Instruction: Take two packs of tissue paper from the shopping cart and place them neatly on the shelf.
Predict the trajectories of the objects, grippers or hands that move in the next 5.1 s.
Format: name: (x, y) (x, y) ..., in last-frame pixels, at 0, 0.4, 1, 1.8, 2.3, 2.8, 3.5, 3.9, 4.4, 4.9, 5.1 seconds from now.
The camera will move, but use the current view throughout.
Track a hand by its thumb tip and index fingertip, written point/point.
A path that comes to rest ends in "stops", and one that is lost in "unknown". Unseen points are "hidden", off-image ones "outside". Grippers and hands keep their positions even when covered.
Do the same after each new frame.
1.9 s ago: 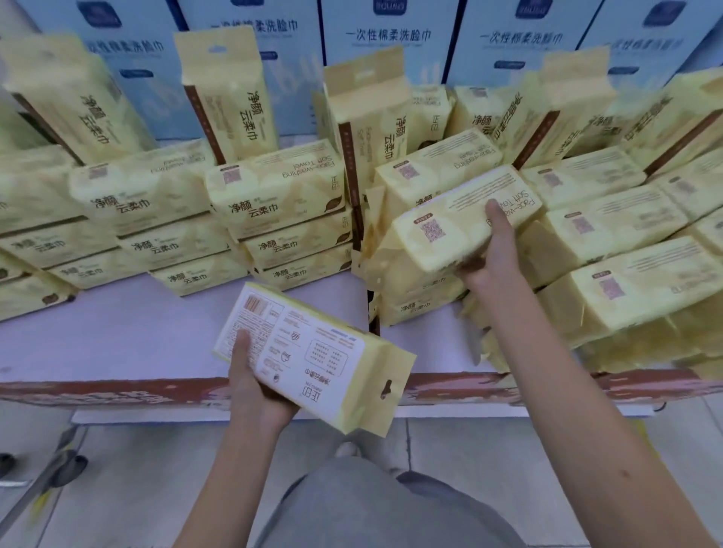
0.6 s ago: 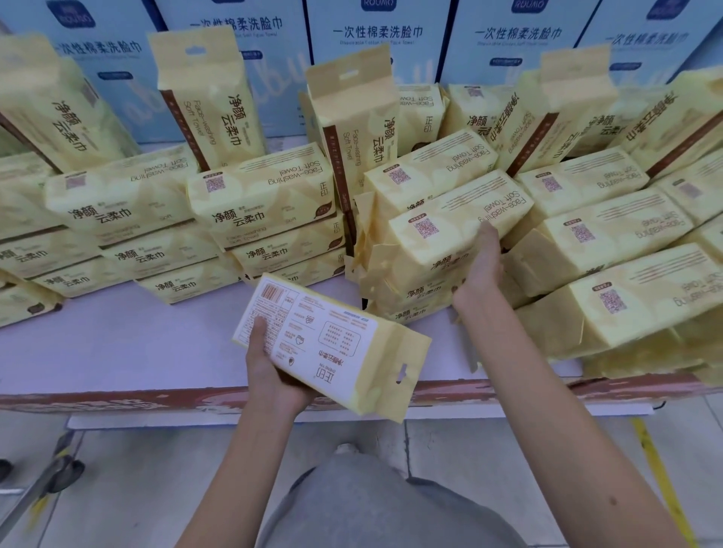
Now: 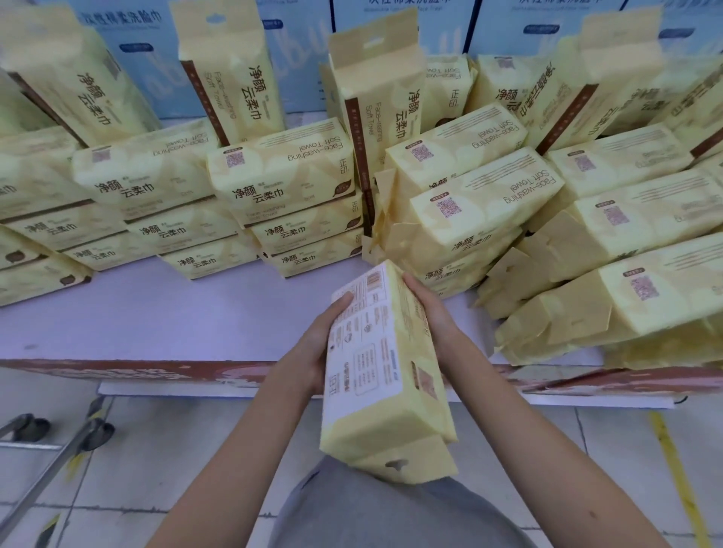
yellow tissue pack: (382, 367) (399, 381) (430, 352) (448, 318) (456, 314) (450, 311) (450, 311) (450, 311) hidden hidden hidden
left hand: (361, 299)/(380, 321) (403, 375)/(381, 358) (393, 342)/(358, 324) (414, 302)/(395, 308) (420, 306)/(400, 301) (393, 324)/(373, 317) outside outside outside outside outside
right hand: (398, 278)/(372, 296) (417, 299)/(390, 309) (473, 316)/(463, 328) (469, 305)/(477, 311) (480, 297)/(476, 312) (451, 332)/(467, 332) (405, 538)/(390, 503) outside outside outside outside

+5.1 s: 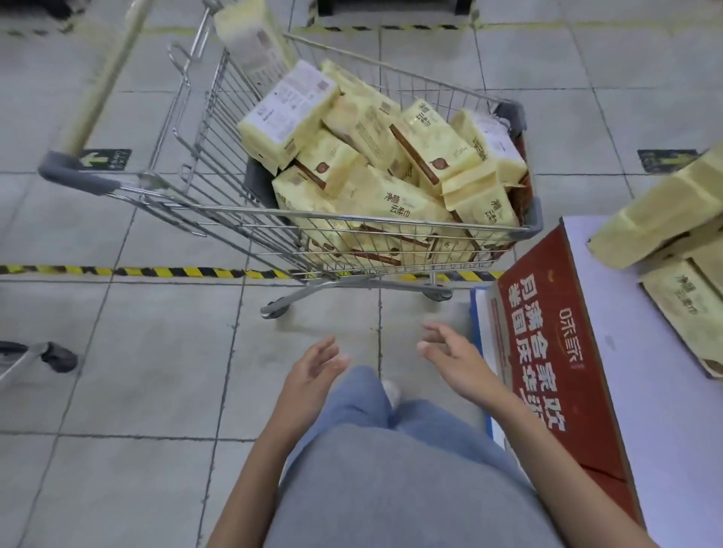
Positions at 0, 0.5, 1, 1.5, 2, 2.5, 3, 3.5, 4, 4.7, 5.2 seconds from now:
yellow tissue pack: (482, 201) (482, 201) (467, 204) (468, 201) (508, 147) (515, 156) (522, 208) (435, 399) outside outside outside
yellow tissue pack: (435, 145) (435, 145) (433, 141) (433, 141) (433, 80) (413, 66) (404, 111) (466, 189) (473, 516) outside outside
left hand: (345, 357)/(338, 334) (393, 148)/(387, 146) (440, 133)/(430, 153) (443, 131)/(443, 146) (441, 62)/(442, 81) (428, 31)/(415, 81) (402, 100)/(410, 106) (470, 162)/(476, 202) (486, 519)/(481, 532) outside unknown
right hand: (419, 341)/(418, 321) (450, 185)/(463, 172) (468, 199)/(482, 169) (471, 181)/(481, 171) (515, 116)/(531, 109) (574, 119)/(558, 101) (597, 176)/(579, 168) (489, 447)/(495, 433) outside outside outside

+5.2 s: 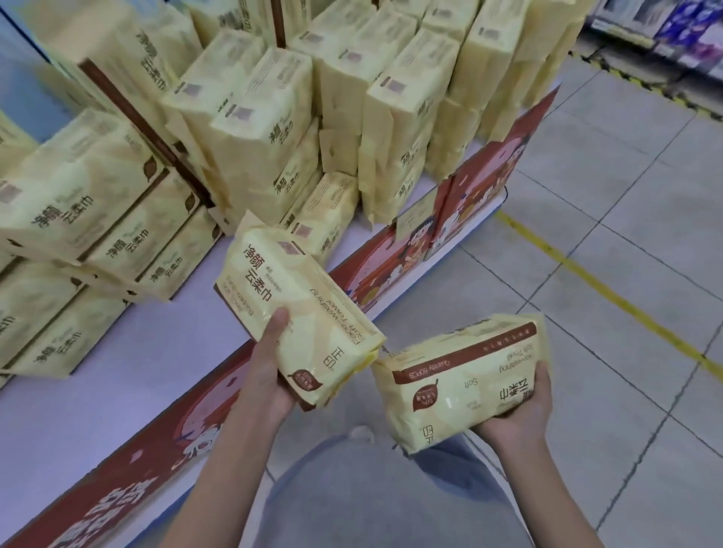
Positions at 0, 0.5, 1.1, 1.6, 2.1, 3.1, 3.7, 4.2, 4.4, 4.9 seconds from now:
yellow tissue pack: (463, 381) (433, 245) (288, 192) (316, 183) (319, 178) hidden (327, 198) stops
yellow tissue pack: (297, 311) (303, 330) (299, 350) (305, 337) (307, 318) (284, 187) (297, 148) (305, 153) (308, 150) (308, 146)
left hand: (299, 302)/(313, 300) (306, 308)/(298, 307) (292, 330)/(288, 329) (297, 316)/(295, 314) (301, 280)/(299, 301) (237, 198)/(222, 216) (317, 177)/(255, 180) (319, 193)/(259, 175) (320, 191)/(257, 179) (320, 189)/(251, 176)
right hand: (531, 353)/(491, 337) (442, 183)/(425, 195) (280, 210)/(250, 161) (310, 241)/(264, 204) (302, 217)/(284, 191) (303, 101)/(304, 122) (313, 66)/(316, 61) (314, 100)/(344, 69) (312, 107)/(353, 83) (324, 119)/(351, 96)

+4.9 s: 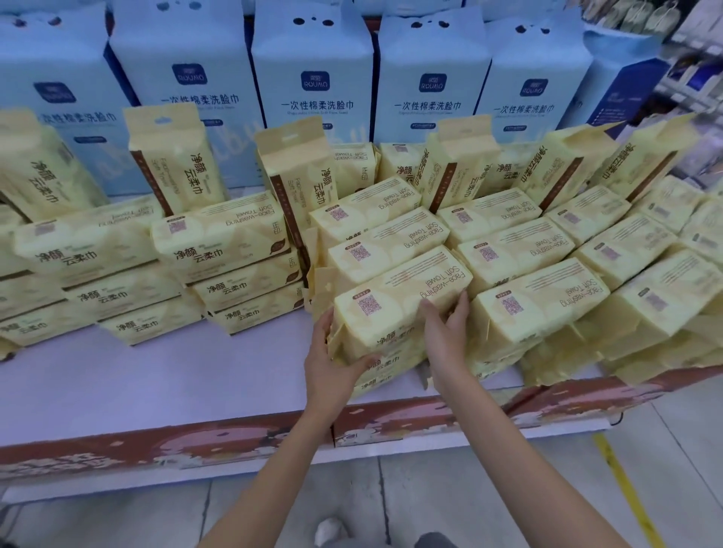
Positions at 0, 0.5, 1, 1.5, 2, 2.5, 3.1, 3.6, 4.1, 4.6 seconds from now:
left hand: (382, 355)/(334, 307) (346, 463)/(332, 439) outside outside outside outside unknown
right hand: (424, 296)/(465, 285) (410, 434)/(405, 411) outside outside outside outside outside unknown

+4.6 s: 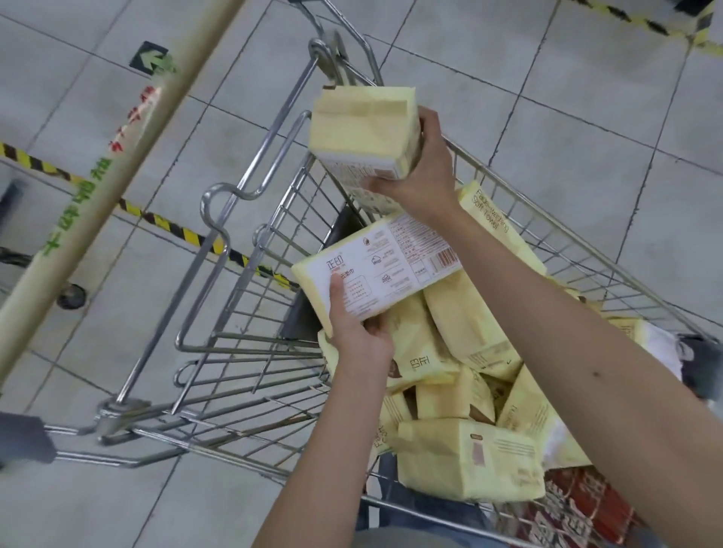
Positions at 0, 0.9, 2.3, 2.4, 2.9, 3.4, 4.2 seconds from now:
yellow tissue pack: (378, 271) (384, 352) outside outside outside outside outside
yellow tissue pack: (364, 141) outside outside outside outside outside outside
left hand: (347, 265)/(351, 278) (299, 363)/(317, 338) outside outside outside outside outside
right hand: (356, 181)/(402, 118) outside outside outside outside outside outside

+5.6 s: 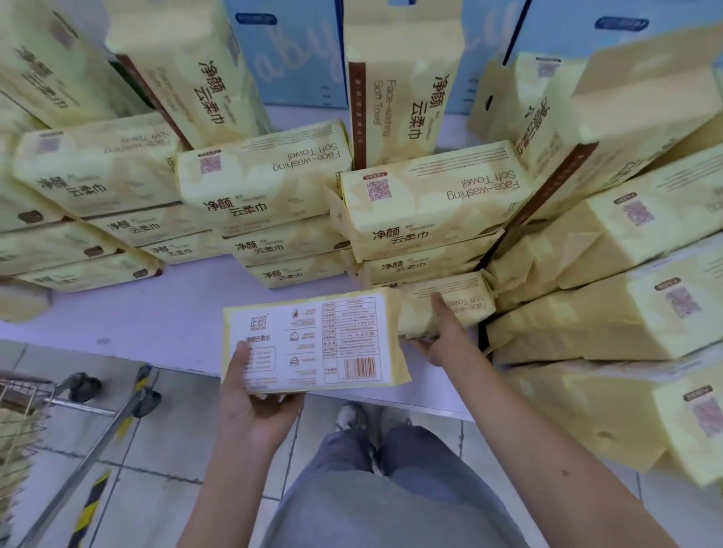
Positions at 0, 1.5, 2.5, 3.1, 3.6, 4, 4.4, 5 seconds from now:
yellow tissue pack: (313, 341) (421, 285) (444, 286) (437, 282) (437, 282) (437, 282) hidden hidden
yellow tissue pack: (446, 305) (427, 329) (427, 329) (427, 329) (427, 329) (427, 329) hidden hidden
left hand: (255, 335)/(272, 333) (370, 306)/(354, 297) (391, 297)/(377, 291) (350, 370)/(345, 348) (329, 540)/(311, 510) outside outside outside
right hand: (423, 288)/(431, 314) (490, 261)/(477, 267) (475, 287)/(497, 283) (423, 376)/(437, 346) (397, 488)/(389, 449) outside outside outside

